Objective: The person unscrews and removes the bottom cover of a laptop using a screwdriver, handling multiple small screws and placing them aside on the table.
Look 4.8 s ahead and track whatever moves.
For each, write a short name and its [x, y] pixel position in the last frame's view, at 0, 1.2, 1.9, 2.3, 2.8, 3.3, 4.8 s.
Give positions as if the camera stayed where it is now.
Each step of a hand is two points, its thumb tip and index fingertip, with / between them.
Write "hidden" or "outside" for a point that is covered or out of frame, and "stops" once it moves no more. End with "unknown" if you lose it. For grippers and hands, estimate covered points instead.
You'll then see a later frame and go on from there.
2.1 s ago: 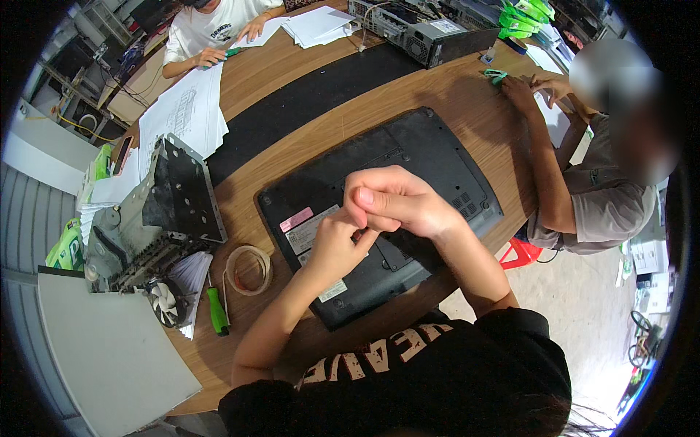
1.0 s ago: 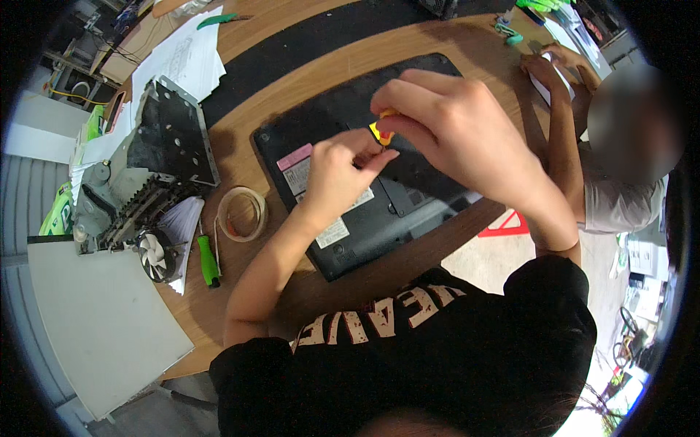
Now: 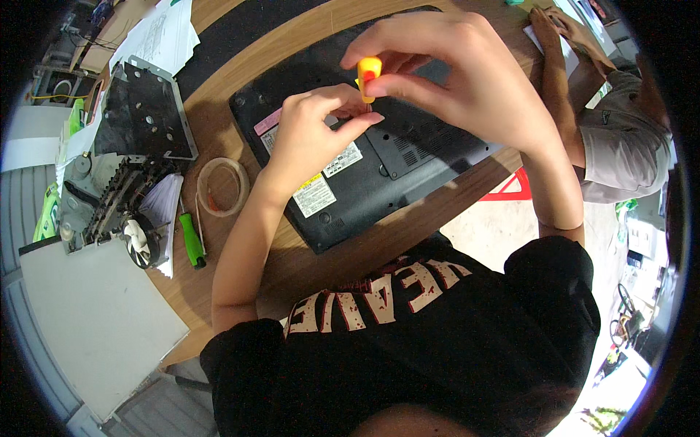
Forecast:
yellow and red screwdriver: [369, 79] hidden [424, 55] [405, 58] [397, 59] [394, 75] [390, 73]
left hand: [375, 118]/[367, 106] [329, 111]/[333, 94] [338, 144]/[356, 128] [336, 142]/[357, 127] [341, 145]/[355, 128] [340, 141]/[353, 124] [337, 105]/[346, 101]

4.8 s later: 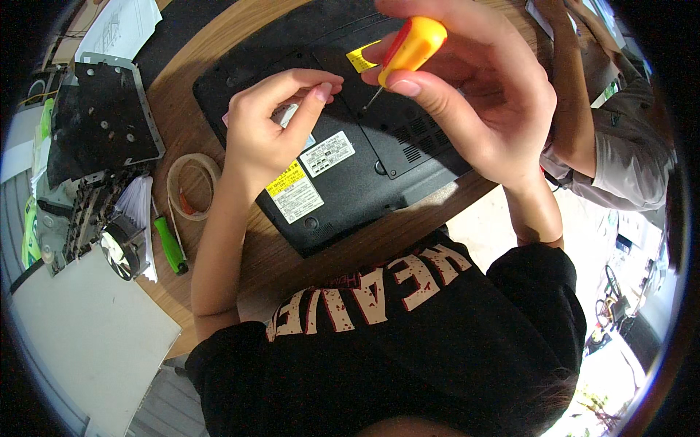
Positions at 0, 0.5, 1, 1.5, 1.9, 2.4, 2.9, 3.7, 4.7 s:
yellow and red screwdriver: [401, 60] [395, 62] [380, 73] [386, 49] [413, 41] [478, 50] [505, 73] [495, 104] [503, 149]
small laptop screw: [361, 113] [361, 115] [361, 115] [361, 114] [361, 114] [345, 113] hidden hidden hidden
left hand: [322, 88]/[333, 82] [332, 95]/[344, 84] [358, 114]/[358, 101] [357, 109]/[360, 89] [337, 95]/[343, 86] [303, 138]/[307, 119] [197, 192]/[189, 175] [191, 197]/[186, 181] [228, 157]/[232, 144]
right hand: [396, 88]/[387, 7] [391, 82]/[377, 11] [377, 135]/[348, 39] [355, 78]/outside [376, 66]/outside [478, 50]/outside [515, 66]/[531, 13] [501, 100]/[516, 34] [489, 139]/[515, 90]

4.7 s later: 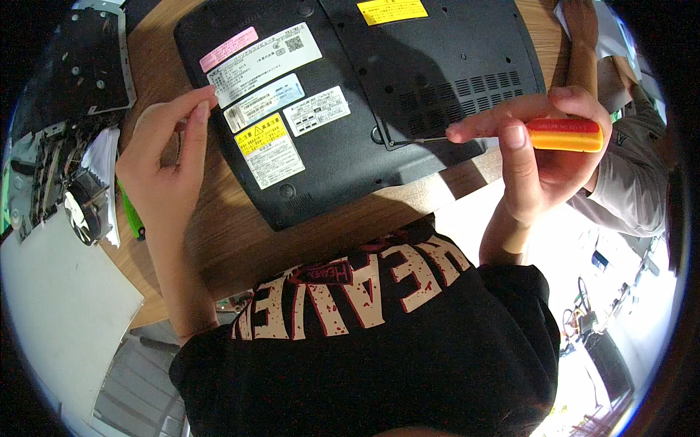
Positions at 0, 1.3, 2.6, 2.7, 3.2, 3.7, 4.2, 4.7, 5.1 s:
yellow and red screwdriver: [530, 134] [478, 144] [451, 159] [453, 152] [463, 123] [479, 128] [497, 162] [481, 136] [471, 121]
left hand: [197, 109]/[204, 94] [402, 147]/[413, 134] [422, 163]/[446, 124] [428, 160]/[451, 127] [426, 151]/[435, 122] [440, 157]/[453, 118] [457, 153]/[463, 114] [403, 161]/[409, 139] [421, 140]/[430, 134]
right hand: [515, 119]/[553, 72] [462, 204]/[529, 119] [469, 169]/[461, 124] [474, 179]/[463, 155] [461, 206]/[520, 123] [494, 176]/[516, 132] [579, 320]/[537, 180] [605, 382]/[466, 344] [473, 181]/[535, 119]

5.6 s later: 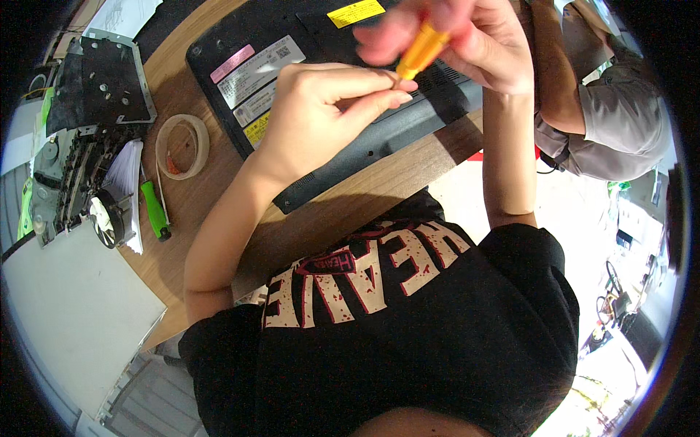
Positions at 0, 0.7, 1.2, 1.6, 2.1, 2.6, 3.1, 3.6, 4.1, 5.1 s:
yellow and red screwdriver: [416, 57] [431, 93] [423, 72] [430, 68] [403, 69] [384, 59] [394, 100] [407, 33] [426, 56] [410, 64]
left hand: [397, 99]/[400, 88] [396, 110]/[396, 99] [397, 109]/[398, 96] [421, 100]/[436, 66] [405, 92]/[387, 69] [392, 96]/[380, 75] [388, 112]/[380, 87] [408, 82]/[406, 57] [425, 100]/[423, 77] [403, 93]/[401, 72]
right hand: [462, 69]/[431, 25] [444, 102]/[419, 53] [423, 101]/[423, 35] [424, 51]/[386, 36] [394, 81]/[390, 52] [383, 82]/[382, 17] [383, 116]/[400, 79] [397, 36]/outside [432, 78]/[423, 12] [398, 73]/[451, 7]

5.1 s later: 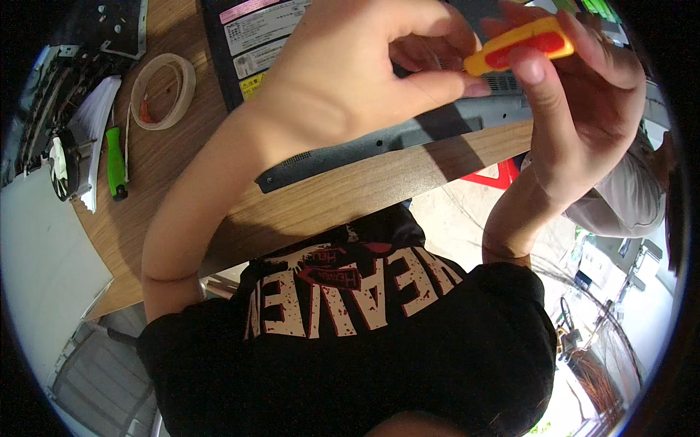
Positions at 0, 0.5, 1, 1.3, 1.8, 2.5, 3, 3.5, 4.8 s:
yellow and red screwdriver: [494, 57] [484, 57] [470, 39] [474, 46] [466, 48] [504, 40] [581, 102] [573, 141] [545, 150]
small laptop screw: hidden hidden [396, 106] [402, 104] [415, 102] [396, 99] hidden hidden hidden
left hand: [465, 85]/[465, 64] [488, 102]/[479, 81] [445, 73]/[457, 46] [479, 91]/[480, 43] [432, 68]/[437, 53] [387, 112]/[385, 94] [281, 63]/[272, 54] [147, 109]/[147, 102] [143, 130]/[140, 111]
right hand: [497, 60]/[565, 26] [529, 74]/[556, 2] [528, 71]/outside [528, 67]/[559, 14] [498, 67]/outside [497, 44]/outside [606, 117]/[625, 98] [589, 149]/[597, 133] [551, 135]/[540, 120]

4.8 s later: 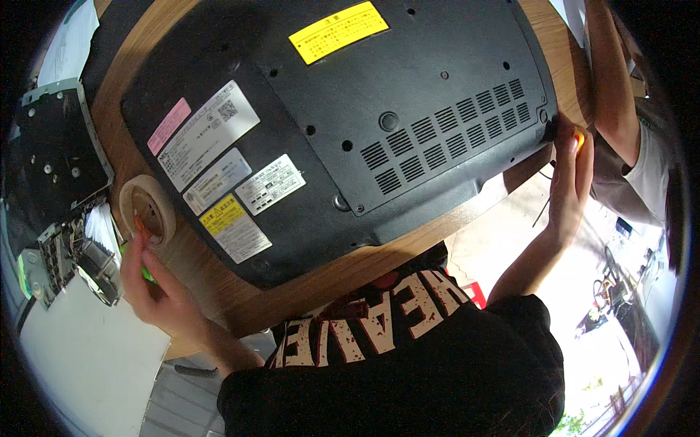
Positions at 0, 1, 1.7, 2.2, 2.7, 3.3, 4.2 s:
yellow and red screwdriver: [571, 155] [617, 109] [592, 110] [564, 114] [473, 119] [466, 227] [420, 125]
left hand: [150, 249]/[139, 233] [344, 224]/[354, 193] [336, 214]/[348, 187] [334, 212]/[345, 185] [322, 212]/[343, 181] [317, 201]/[331, 182] [352, 145]/[340, 133]
right hand: [577, 139]/[564, 114] [647, 119]/[648, 115] unknown

